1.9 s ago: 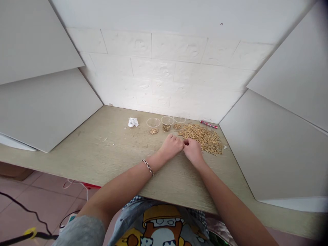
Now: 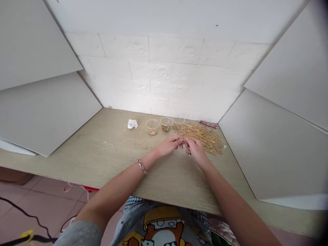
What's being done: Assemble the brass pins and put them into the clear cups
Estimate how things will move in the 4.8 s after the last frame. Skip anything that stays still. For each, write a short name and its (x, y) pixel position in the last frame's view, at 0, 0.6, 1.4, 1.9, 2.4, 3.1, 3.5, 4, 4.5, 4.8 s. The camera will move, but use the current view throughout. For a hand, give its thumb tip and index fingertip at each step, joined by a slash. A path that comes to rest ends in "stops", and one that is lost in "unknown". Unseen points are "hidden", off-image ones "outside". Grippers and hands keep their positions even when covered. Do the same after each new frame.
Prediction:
left hand: (185, 140)/(183, 147) (185, 140)/(183, 147) (183, 140)/(181, 145) (182, 138)/(180, 142) (183, 138)/(182, 141) (181, 138)/(181, 140) (183, 138)/(182, 141) (185, 140)/(185, 143) stops
right hand: (185, 139)/(188, 146) (186, 140)/(189, 147) (184, 139)/(182, 139) (184, 140)/(182, 140) (182, 142)/(179, 143) (181, 141)/(181, 141) (183, 140)/(182, 140) (188, 136)/(188, 136) stops

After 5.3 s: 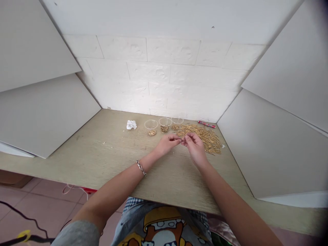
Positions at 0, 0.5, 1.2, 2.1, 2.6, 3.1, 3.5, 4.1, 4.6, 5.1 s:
left hand: (182, 141)/(183, 141) (180, 140)/(182, 141) (181, 139)/(183, 141) (181, 139)/(183, 141) (177, 139)/(181, 137) (175, 138)/(179, 140) (174, 137)/(179, 139) (167, 139)/(173, 134) (170, 140)/(174, 135) (171, 140)/(175, 135)

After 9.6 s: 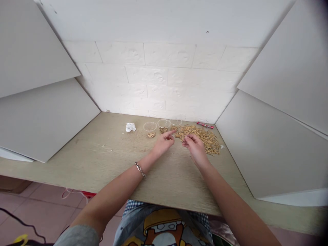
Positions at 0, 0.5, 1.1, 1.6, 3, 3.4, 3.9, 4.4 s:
left hand: (172, 142)/(176, 131) (172, 143)/(178, 133) (172, 142)/(179, 134) (172, 142)/(178, 134) (169, 138)/(177, 134) (170, 140)/(177, 139) (174, 139)/(179, 136) (179, 141)/(180, 138)

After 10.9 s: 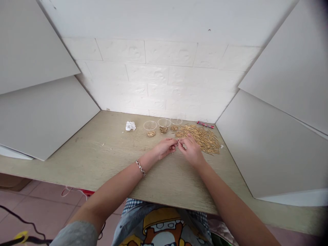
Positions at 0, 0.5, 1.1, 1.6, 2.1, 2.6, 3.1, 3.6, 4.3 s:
right hand: (180, 144)/(178, 146) (180, 143)/(179, 145) (180, 143)/(178, 144) (180, 143)/(177, 143) (180, 143)/(178, 144) (183, 139)/(182, 139) stops

